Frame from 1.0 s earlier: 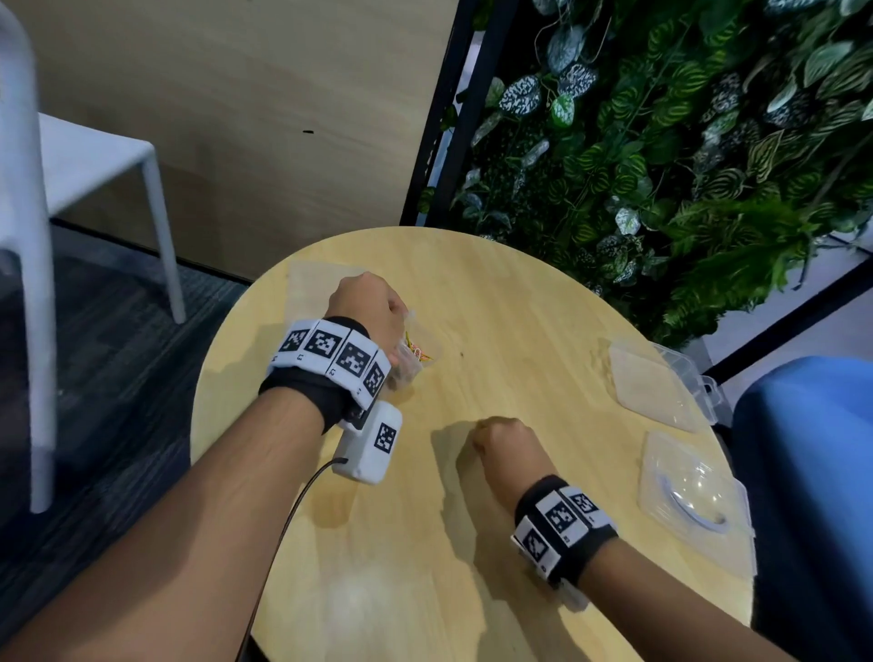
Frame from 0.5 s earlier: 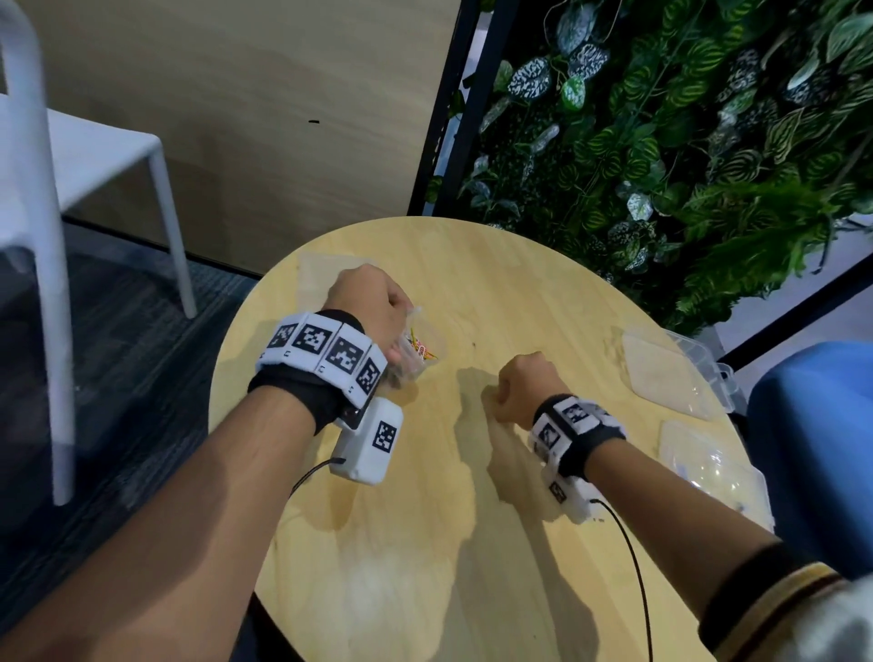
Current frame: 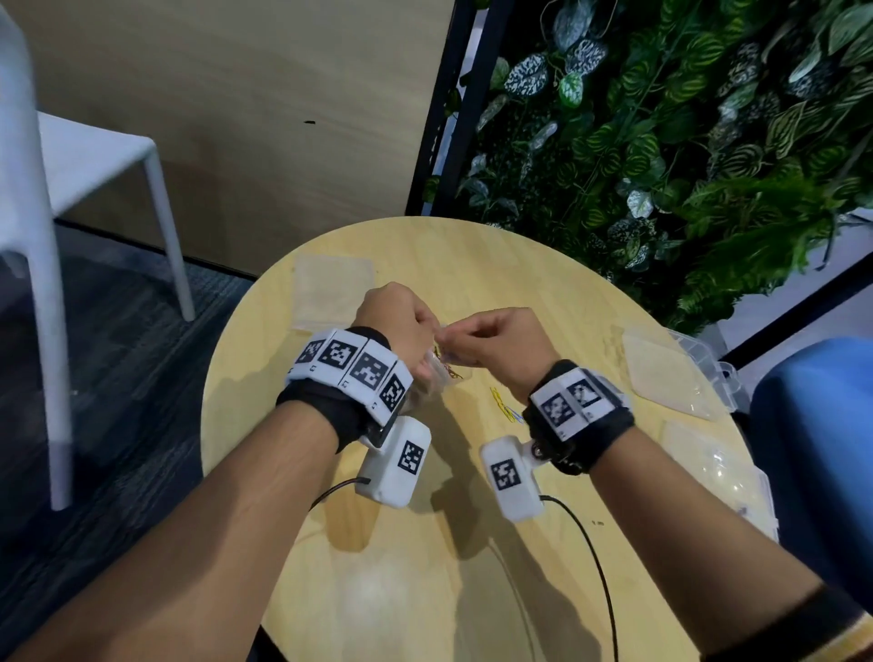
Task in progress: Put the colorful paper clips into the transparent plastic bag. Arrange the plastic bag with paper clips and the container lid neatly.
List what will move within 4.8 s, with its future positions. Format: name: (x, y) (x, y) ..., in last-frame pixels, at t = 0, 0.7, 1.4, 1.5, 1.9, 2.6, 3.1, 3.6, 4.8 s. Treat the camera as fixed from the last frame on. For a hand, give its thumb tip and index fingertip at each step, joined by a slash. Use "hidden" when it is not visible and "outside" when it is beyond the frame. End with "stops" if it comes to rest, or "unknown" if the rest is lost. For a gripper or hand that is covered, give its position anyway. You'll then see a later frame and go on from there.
clear bag of colorful paper clips: (434, 375) (433, 363) (429, 364) (431, 362) (427, 364) (445, 394) (446, 417) (423, 433) (435, 431)
light blue paper clip: hidden hidden (507, 420) (507, 420) (509, 420) (490, 373) hidden hidden hidden
left hand: (427, 320)/(438, 339) (415, 313)/(431, 329) (406, 310)/(425, 324) (408, 310)/(427, 324) (409, 315)/(424, 332) (442, 337)/(453, 350) (445, 350)/(455, 362) (456, 358)/(463, 371) (358, 346)/(367, 336)
right hand: (442, 335)/(443, 339) (503, 413)/(498, 422) (526, 387)/(512, 389) (537, 399)/(531, 392) (512, 413)/(507, 414) (500, 372)/(504, 380) (470, 399)/(461, 376) (469, 390)/(462, 396) (657, 380)/(655, 348)

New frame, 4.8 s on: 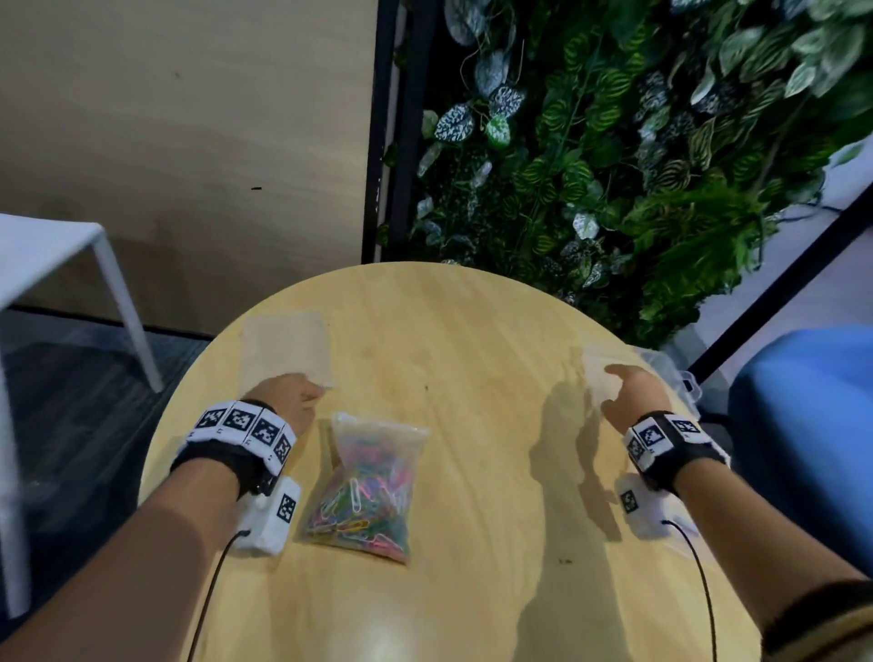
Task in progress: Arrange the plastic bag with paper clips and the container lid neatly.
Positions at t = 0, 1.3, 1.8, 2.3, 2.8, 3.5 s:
clear lid with blue handle: (700, 499) (700, 499) (694, 505) (670, 424) (509, 500) (523, 506)
clear plastic container: (638, 379) (530, 546) (529, 525) (522, 528) (514, 546) (526, 549)
empty flat plastic bag: (285, 349) (546, 527) (538, 518) (518, 521) hidden hidden
left hand: (308, 404)/(319, 391) (506, 519)/(524, 492) (516, 516)/(521, 463) (450, 465)/(451, 441) (459, 505)/(441, 482) (456, 485)/(446, 486)
right hand: (612, 400)/(607, 367) (575, 504)/(554, 497) (678, 523)/(743, 531) (690, 438)/(727, 415) (543, 491)/(571, 466) (572, 502)/(594, 525)

